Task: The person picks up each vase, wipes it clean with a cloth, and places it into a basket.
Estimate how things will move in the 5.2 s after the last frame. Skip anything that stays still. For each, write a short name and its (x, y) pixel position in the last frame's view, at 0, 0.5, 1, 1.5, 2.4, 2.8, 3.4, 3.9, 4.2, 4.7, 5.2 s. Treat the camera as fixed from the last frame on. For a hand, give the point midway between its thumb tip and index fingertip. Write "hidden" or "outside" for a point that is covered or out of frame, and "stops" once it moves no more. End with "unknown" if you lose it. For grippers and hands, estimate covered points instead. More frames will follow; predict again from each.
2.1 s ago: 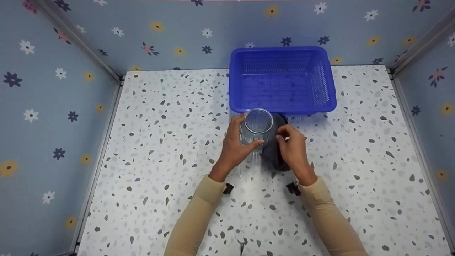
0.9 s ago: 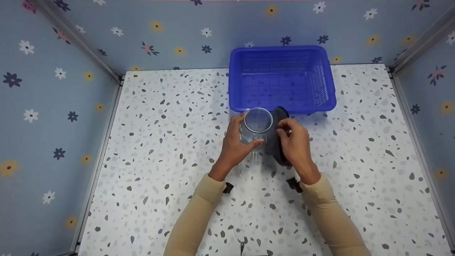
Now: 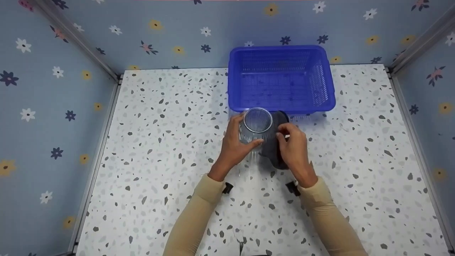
right hand: (273, 128) (267, 136) (270, 132) (270, 121) (268, 135) (270, 132) (271, 122) (271, 130) (268, 135) (268, 134) (273, 125)

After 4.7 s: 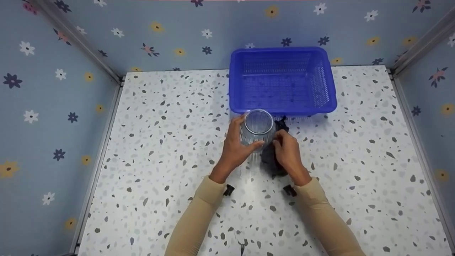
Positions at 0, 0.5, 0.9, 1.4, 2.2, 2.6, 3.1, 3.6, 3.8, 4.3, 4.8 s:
dark gray cloth: (273, 149) (275, 140) (276, 138) (275, 141) (272, 149) (274, 145) (275, 137) (274, 146) (272, 150) (274, 144) (276, 139)
right hand: (269, 135) (274, 127) (272, 124) (274, 128) (268, 137) (273, 131) (271, 123) (272, 133) (269, 137) (273, 130) (274, 126)

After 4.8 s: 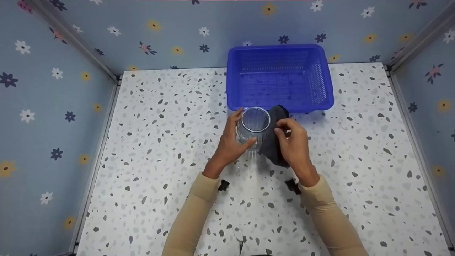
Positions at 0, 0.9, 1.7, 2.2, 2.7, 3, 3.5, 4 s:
dark gray cloth: (274, 137) (269, 140) (268, 147) (267, 149) (267, 148) (268, 145) (269, 140) (269, 140)
right hand: (271, 123) (265, 125) (266, 136) (263, 140) (265, 136) (268, 131) (266, 125) (267, 126)

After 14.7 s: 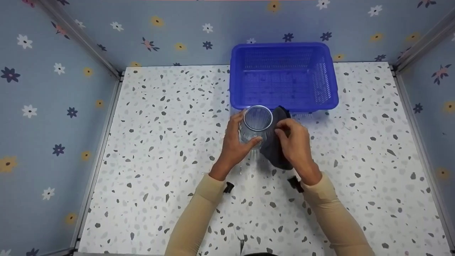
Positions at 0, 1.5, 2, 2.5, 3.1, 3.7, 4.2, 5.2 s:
dark gray cloth: (274, 139) (270, 149) (273, 143) (274, 137) (272, 144) (270, 148) (274, 139) (271, 145)
right hand: (271, 124) (266, 137) (272, 129) (271, 122) (271, 131) (268, 135) (271, 124) (270, 132)

